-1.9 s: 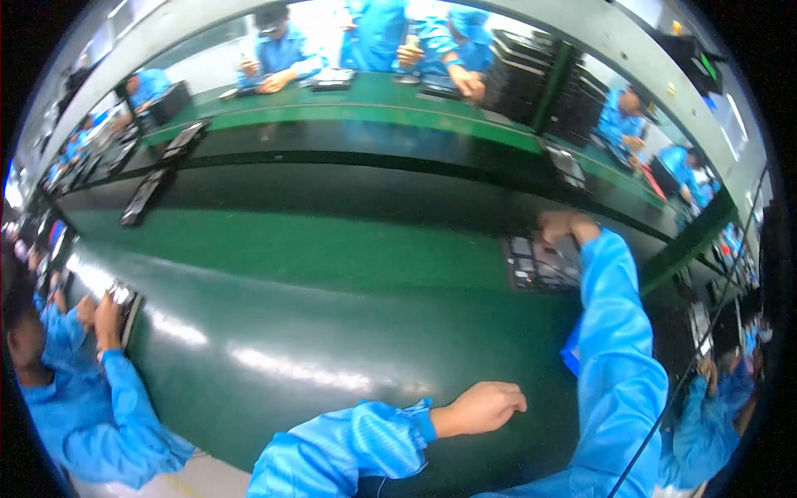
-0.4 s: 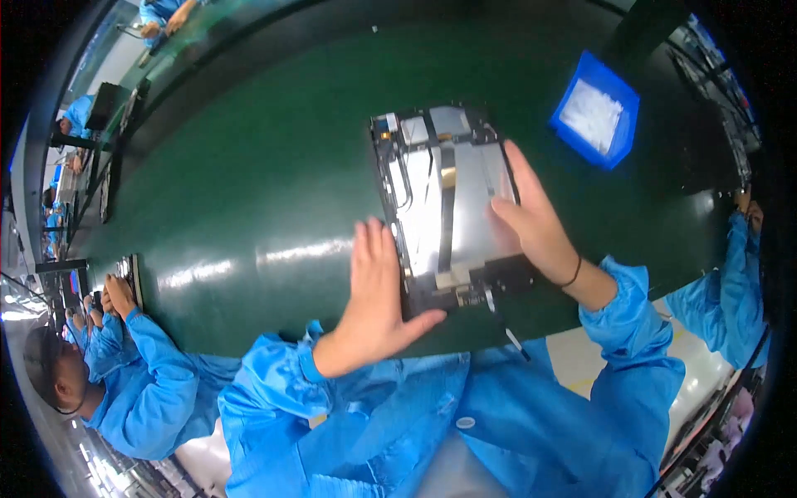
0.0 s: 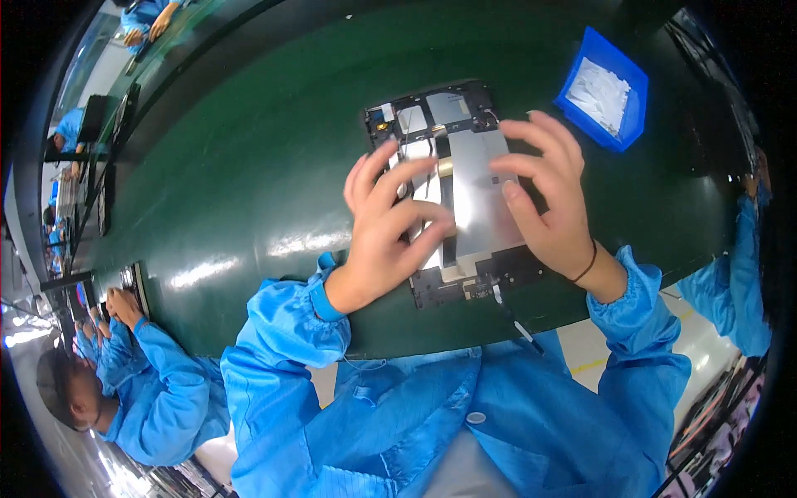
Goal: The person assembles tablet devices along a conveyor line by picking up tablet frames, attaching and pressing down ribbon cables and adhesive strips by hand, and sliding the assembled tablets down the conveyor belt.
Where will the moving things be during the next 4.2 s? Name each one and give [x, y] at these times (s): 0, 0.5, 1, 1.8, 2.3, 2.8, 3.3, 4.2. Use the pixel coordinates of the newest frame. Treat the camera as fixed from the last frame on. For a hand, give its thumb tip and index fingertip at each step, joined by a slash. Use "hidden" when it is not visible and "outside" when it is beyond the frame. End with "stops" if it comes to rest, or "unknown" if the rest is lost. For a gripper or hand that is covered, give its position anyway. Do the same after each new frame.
left hand: [444, 231]/[439, 210] [435, 255]/[444, 262] [442, 284]/[454, 290] [445, 202]/[437, 188] [424, 181]/[413, 129] [468, 276]/[478, 264] [470, 266]/[482, 254] [451, 265]/[468, 260]
right hand: [516, 187]/[498, 166] [485, 229]/[475, 214] [476, 226]/[477, 223] [491, 308]/[464, 272] [517, 285]/[496, 291] [492, 268]/[490, 255] [490, 256]/[483, 250] [487, 250]/[481, 246]

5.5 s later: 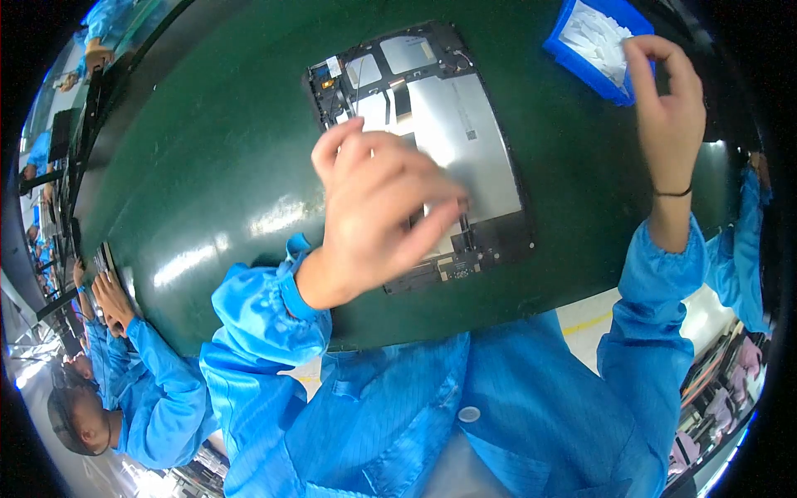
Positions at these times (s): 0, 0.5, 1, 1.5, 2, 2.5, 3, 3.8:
left hand: [450, 204]/[446, 193] [446, 174]/[430, 165] [436, 179]/[421, 168] [461, 173]/[442, 163] [451, 180]/[433, 170] [445, 180]/[427, 173] [443, 184]/[422, 177] [438, 184]/[421, 174]
right hand: [630, 57]/[634, 46] [494, 244]/[485, 233] [476, 244]/[467, 235] [500, 244]/[489, 231] [497, 249]/[485, 236] [496, 250]/[483, 236] [489, 256]/[480, 240] [485, 256]/[476, 242]

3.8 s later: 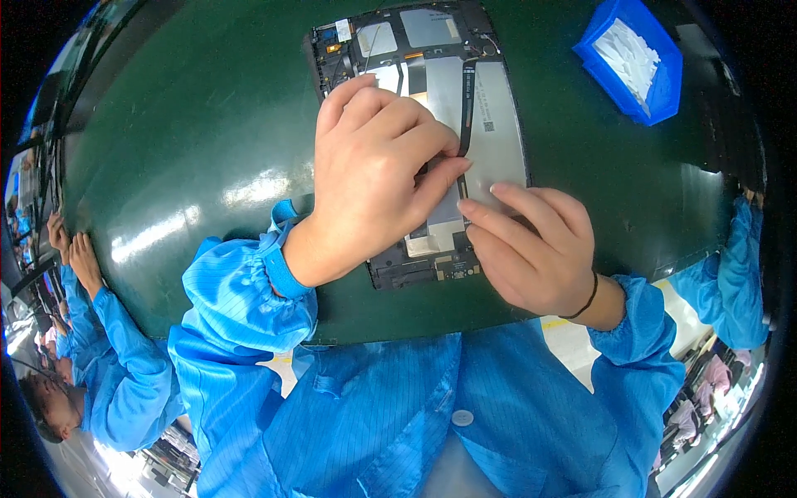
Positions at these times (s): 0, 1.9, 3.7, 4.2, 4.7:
left hand: [454, 162]/[439, 148] [275, 138]/[216, 83] unknown
right hand: [491, 248]/[484, 231] outside [425, 107]/[411, 107] [428, 103]/[413, 104] [424, 115]/[405, 111]

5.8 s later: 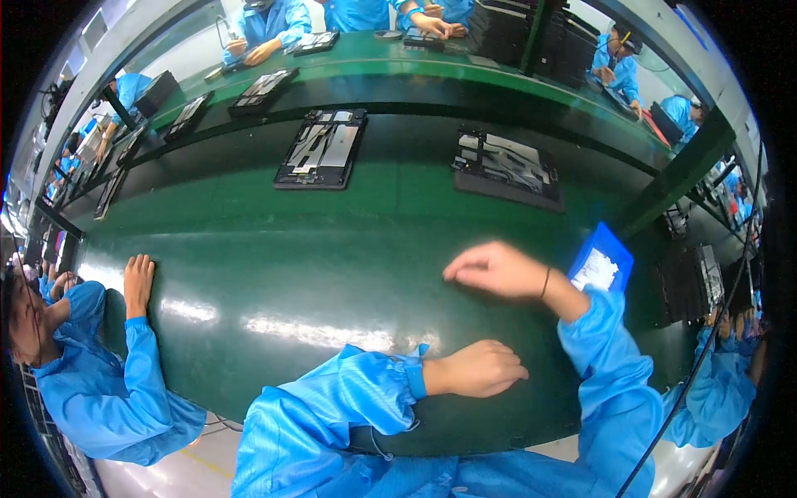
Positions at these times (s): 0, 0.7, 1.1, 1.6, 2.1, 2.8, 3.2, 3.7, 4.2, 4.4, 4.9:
open tablet frame with ribbon cables: [504, 167] [493, 166] [481, 183] [473, 152] [487, 314] [498, 323] stops
left hand: [508, 382]/[522, 374] [519, 377]/[527, 373] [520, 369]/[528, 367] [465, 273]/[432, 235] [445, 367]/[423, 318] [471, 342]/[468, 311] [468, 374]/[479, 372] [470, 386]/[478, 387] [489, 334]/[490, 326] [480, 332]/[480, 323] [481, 332]/[485, 317]
right hand: [457, 277]/[447, 276] [496, 148]/[504, 140] [485, 158]/[494, 152] [528, 137]/[522, 137] [519, 321]/[520, 284] [534, 328]/[533, 299] [500, 359]/[500, 346] [488, 369]/[493, 366] [628, 269]/[632, 261] [607, 284]/[609, 269] [505, 404]/[492, 363]

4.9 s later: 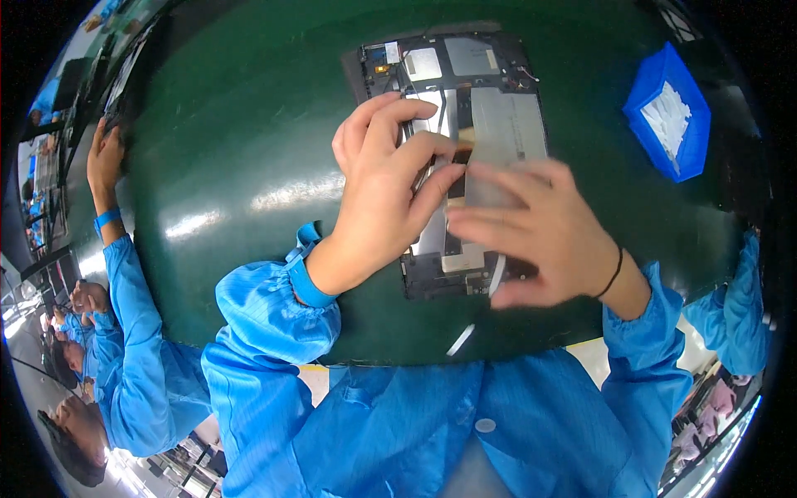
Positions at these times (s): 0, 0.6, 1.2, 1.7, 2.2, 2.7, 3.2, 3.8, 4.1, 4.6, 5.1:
left hand: [448, 172]/[449, 149] [455, 237]/[481, 239] [454, 267]/[487, 271] [455, 281]/[486, 291] [481, 208]/[484, 202] [480, 198]/[464, 190] [488, 202]/[491, 189] [484, 210]/[483, 190] [467, 204]/[460, 191] [456, 164]/[426, 80] [412, 179]/[351, 111]
right hand: [487, 301]/[466, 228] [501, 257]/[490, 244] [498, 248]/[484, 234] [496, 269]/[498, 261] [702, 136]/[709, 118] [515, 276]/[509, 265] [535, 272]/[521, 260] [536, 275]/[521, 262] [526, 274]/[508, 260] [494, 290]/[489, 272] [529, 185]/[551, 119]

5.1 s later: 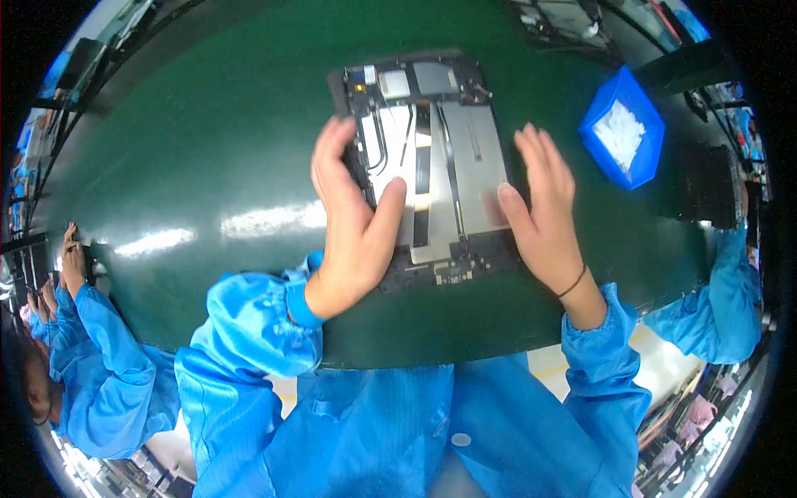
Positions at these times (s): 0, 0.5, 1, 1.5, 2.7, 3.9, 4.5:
open tablet frame with ribbon cables: [427, 168] [367, 53] outside stops
open tablet frame with ribbon cables: [563, 22] [563, 22] [563, 22] outside [509, 159] [472, 191] [472, 191]
left hand: [395, 187]/[353, 122] [391, 233]/[351, 174] [420, 198]/[420, 151] [452, 208]/[468, 191] [466, 276]/[416, 186] [462, 288]/[475, 291] [476, 213]/[469, 200]
right hand: [494, 195]/[513, 140] [425, 42]/[434, 19] outside [520, 2]/outside [564, 127]/[547, 101] [569, 213]/[579, 211] [521, 289]/[513, 263]

